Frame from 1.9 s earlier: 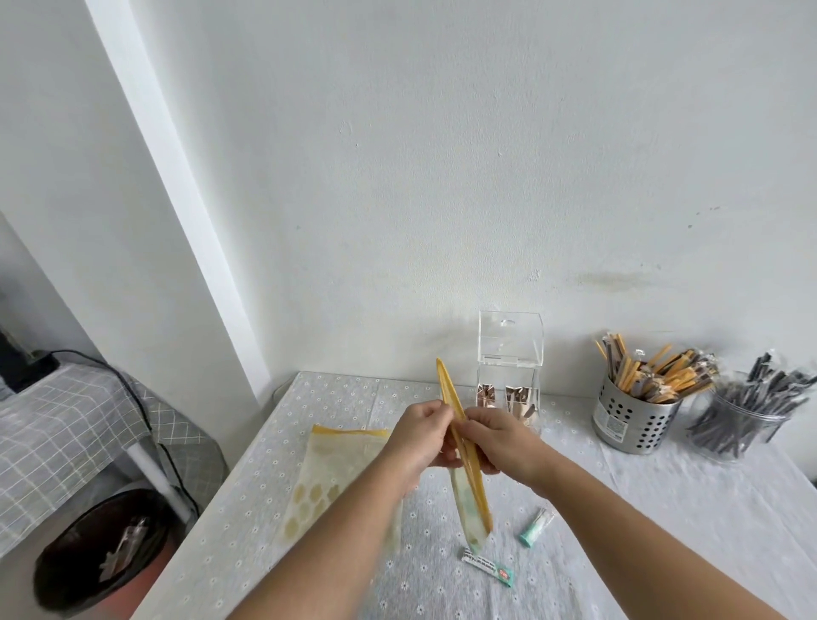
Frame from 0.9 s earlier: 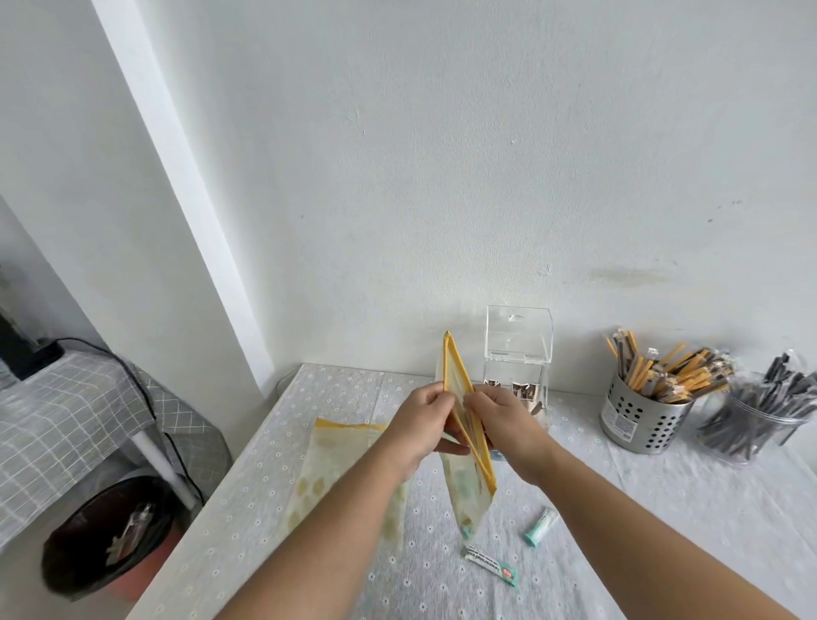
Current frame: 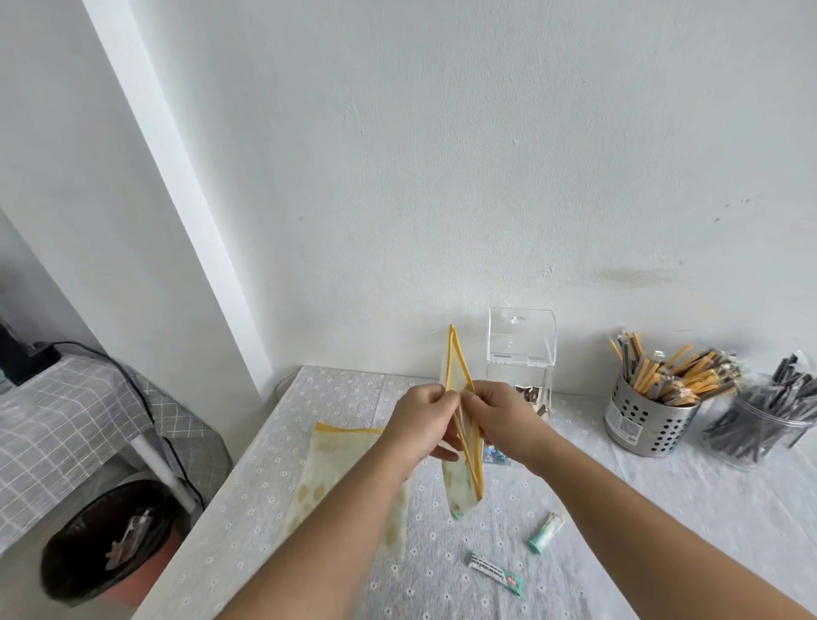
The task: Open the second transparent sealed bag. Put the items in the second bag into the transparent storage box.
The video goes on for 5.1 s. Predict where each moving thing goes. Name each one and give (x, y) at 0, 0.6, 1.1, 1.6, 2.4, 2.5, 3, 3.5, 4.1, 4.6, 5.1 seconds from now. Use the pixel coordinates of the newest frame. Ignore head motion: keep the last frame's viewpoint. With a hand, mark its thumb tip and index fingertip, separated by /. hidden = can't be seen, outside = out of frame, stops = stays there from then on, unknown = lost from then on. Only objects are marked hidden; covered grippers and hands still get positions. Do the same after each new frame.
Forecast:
clear zip bag with yellow seal: (465, 435) (431, 430) (417, 457) (392, 504) (399, 515) (400, 514) (409, 499) (438, 487) (445, 484) (446, 488) (433, 489)
green and white sachet: hidden hidden hidden hidden hidden hidden (424, 489) (509, 432) (542, 418) (541, 433) (534, 448)
left hand: (456, 395)/(462, 415) (368, 384)/(357, 389) (382, 406)/(390, 400) (395, 448)/(402, 443) (397, 466)/(405, 461) (397, 463)/(405, 459) (407, 443)/(415, 440) (431, 430)/(436, 430) (435, 431)/(441, 432) (440, 435)/(446, 434) (423, 435)/(429, 433)
right hand: (463, 394)/(472, 417) (495, 402)/(513, 411) (450, 441)/(447, 430) (421, 528)/(407, 501) (427, 516)/(418, 514) (429, 513)/(421, 509) (446, 475)/(428, 476) (526, 417)/(508, 420) (554, 390)/(537, 405) (555, 407)/(531, 418) (463, 468)/(449, 466)

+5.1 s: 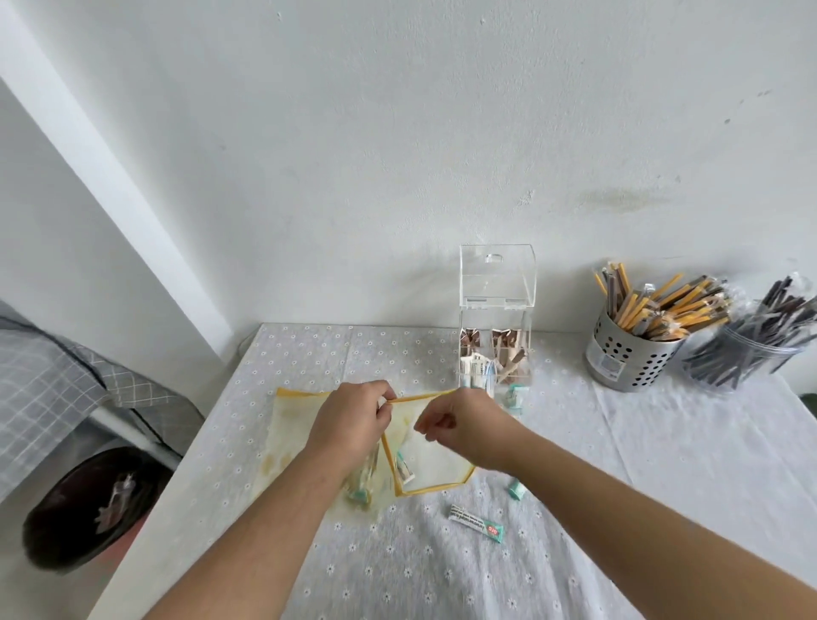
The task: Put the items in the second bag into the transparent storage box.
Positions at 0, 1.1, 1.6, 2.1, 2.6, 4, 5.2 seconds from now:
clear zip bag with yellow seal: (402, 454) (390, 469) (415, 455) (414, 459) (408, 457) (377, 487) (402, 462)
small bunch of green and white sachets: hidden (400, 447) (508, 361) (506, 384) (499, 399) (499, 399) hidden
left hand: (389, 398)/(396, 394) (382, 411)/(390, 406) (400, 398)/(406, 397) (401, 403)/(407, 401) (390, 401)/(398, 399) (364, 430)/(373, 421) (386, 404)/(396, 401)
right hand: (434, 431)/(419, 429) (408, 444)/(400, 441) (531, 343)/(517, 343) (531, 362)/(499, 365) (485, 383)/(475, 380) (382, 476)/(386, 456) (527, 331)/(515, 330)

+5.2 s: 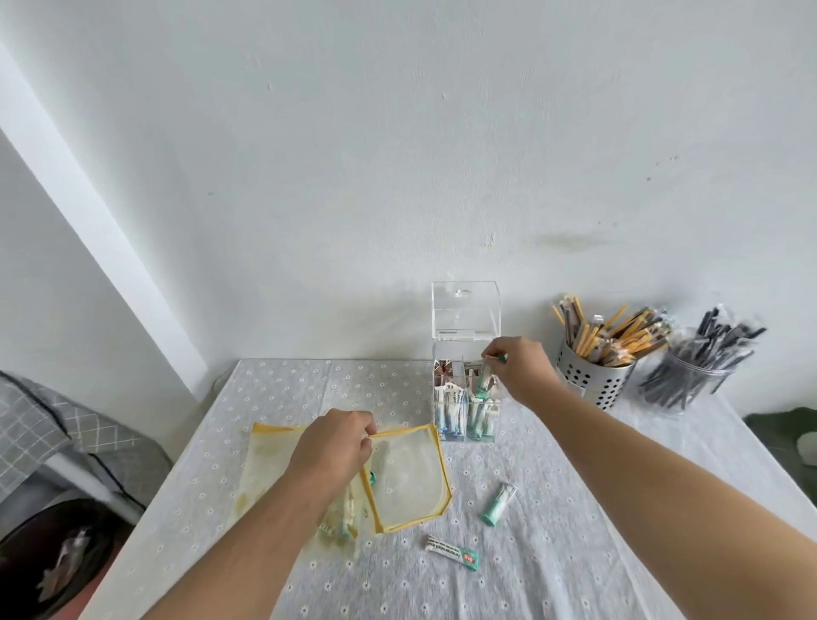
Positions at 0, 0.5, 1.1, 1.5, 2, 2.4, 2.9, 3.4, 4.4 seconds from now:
clear zip bag with yellow seal: (380, 488) (382, 483) (370, 482) (355, 498) (343, 503) (343, 500) (374, 486) (387, 480) (388, 482)
green and white sachet: (486, 375) (483, 401) (480, 409) hidden hidden hidden hidden hidden hidden
small bunch of green and white sachets: hidden hidden hidden (361, 487) (362, 489) (363, 477) (400, 457) (486, 372) (478, 400)
left hand: (365, 431)/(373, 429) (372, 427)/(380, 426) (349, 429)/(357, 423) (336, 441)/(345, 436) (332, 445)/(342, 439) (335, 443)/(345, 438) (362, 426)/(372, 424) (369, 425)/(378, 424) (374, 431)/(381, 428)
right hand: (494, 359)/(484, 359) (488, 385)/(474, 391) (412, 439)/(402, 441) (365, 497)/(355, 457) (359, 500)/(357, 492) (363, 489)/(356, 489) (413, 451)/(403, 451) (499, 363)/(487, 366) (491, 379)/(474, 382)

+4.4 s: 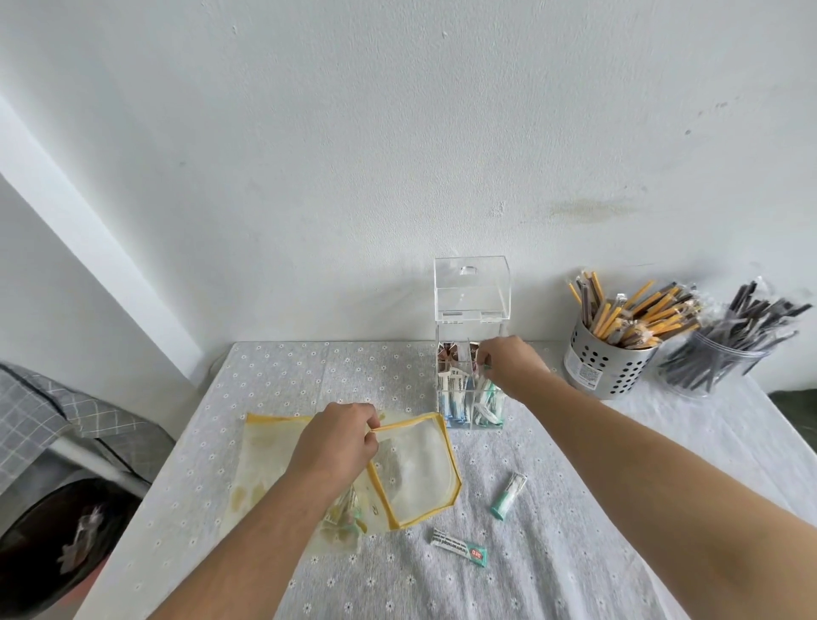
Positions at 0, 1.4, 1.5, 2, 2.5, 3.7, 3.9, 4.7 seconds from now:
clear zip bag with yellow seal: (388, 481) (350, 488) (350, 488) (314, 501) (303, 510) (336, 484) (359, 480) (366, 479)
small bunch of green and white sachets: (485, 386) (485, 405) hidden hidden hidden hidden hidden hidden
small bunch of green and white sachets: hidden hidden hidden hidden hidden (350, 484) (404, 451) (490, 385)
left hand: (372, 426)/(379, 422) (336, 418)/(354, 412) (330, 416)/(348, 410) (302, 433)/(316, 428) (288, 448)/(304, 441) (321, 428)/(334, 426) (344, 423)/(354, 421) (351, 426)/(363, 428)
right hand: (499, 364)/(481, 366) (378, 489)/(366, 479) (375, 487)/(366, 470) (332, 492)/(315, 472) (327, 499)/(311, 493) (355, 479)/(361, 476) (421, 423)/(425, 427) (496, 370)/(495, 377)

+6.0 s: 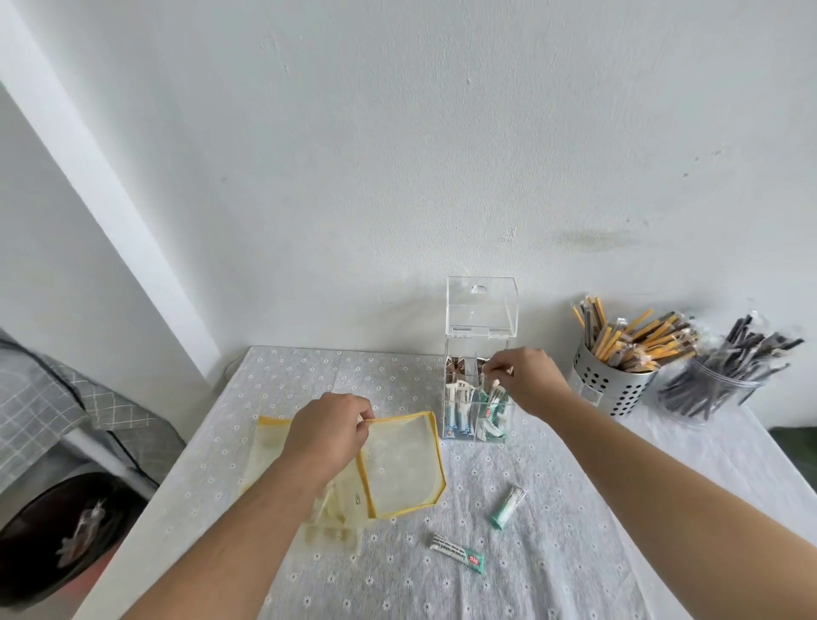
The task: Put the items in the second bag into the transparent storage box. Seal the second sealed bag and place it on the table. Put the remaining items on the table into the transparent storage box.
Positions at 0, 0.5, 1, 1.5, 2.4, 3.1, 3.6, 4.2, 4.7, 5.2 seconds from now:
clear zip bag with yellow seal: (373, 476) (343, 481) (321, 451) (308, 478) (303, 485) (297, 471) stops
green and white sachet: (456, 552) (456, 552) (456, 552) (456, 552) (456, 552) (456, 552) (445, 504) (440, 424) (441, 432) (493, 372)
green and white sachet: (507, 506) (507, 506) (507, 506) (507, 506) (507, 506) (513, 517) (512, 496) (499, 373) (486, 388) hidden
left hand: (362, 414)/(373, 417) (324, 406)/(330, 407) (289, 463)/(291, 469) (284, 492)/(290, 462) (326, 485)/(315, 443) (445, 552)/(448, 538) (436, 512)/(446, 508) (434, 423)/(442, 416) (435, 423)/(441, 419) (491, 365)/(495, 356)
right hand: (496, 371)/(483, 372) (379, 474)/(375, 460) (345, 437)/(353, 439) (323, 457)/(325, 437) (369, 470)/(368, 452) (518, 513)/(511, 501) (522, 488)/(521, 494) (495, 374)/(495, 371) (484, 389)/(485, 384) (515, 404)/(508, 399)

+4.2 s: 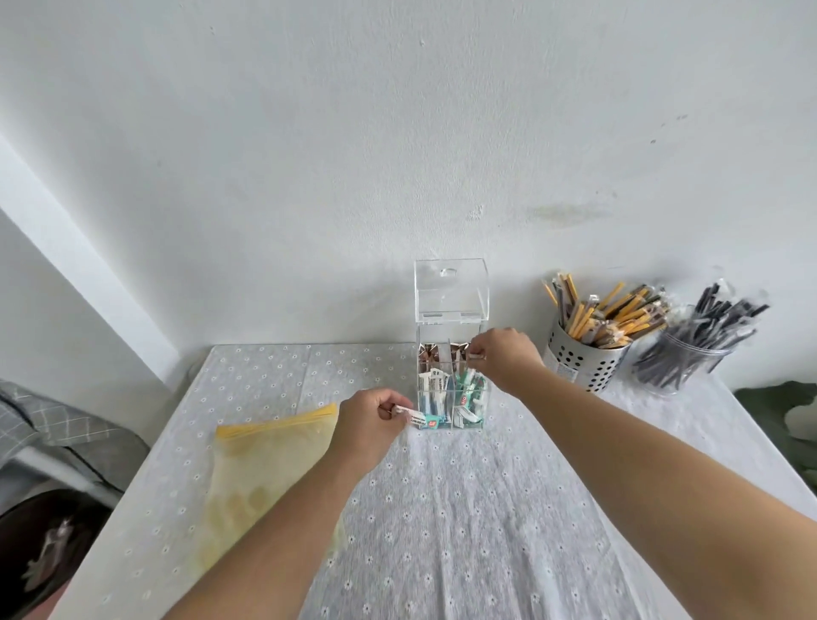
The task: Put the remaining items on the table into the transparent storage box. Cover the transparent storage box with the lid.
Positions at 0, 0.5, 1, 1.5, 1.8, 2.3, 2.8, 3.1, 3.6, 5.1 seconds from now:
green and white sachet: (415, 415) (417, 424) (467, 358) (468, 378) (471, 388) hidden hidden hidden hidden hidden
green and white sachet: (472, 359) (460, 375) hidden hidden hidden hidden hidden hidden hidden hidden
left hand: (406, 416)/(414, 409) (408, 416)/(414, 412) (463, 351)/(467, 342) (472, 372)/(472, 366) (474, 385)/(478, 380) (443, 365)/(446, 360) (414, 289)/(403, 277) (434, 294)/(417, 279) (420, 292)/(411, 287) (433, 329)/(426, 302)
right hand: (469, 360)/(469, 357) (459, 376)/(459, 370) (491, 390)/(484, 385) (488, 388)/(482, 384) (492, 388)/(484, 383) (497, 377)/(492, 373) (495, 293)/(504, 280) (475, 292)/(487, 284) (504, 281)/(499, 288) (480, 330)/(478, 314)

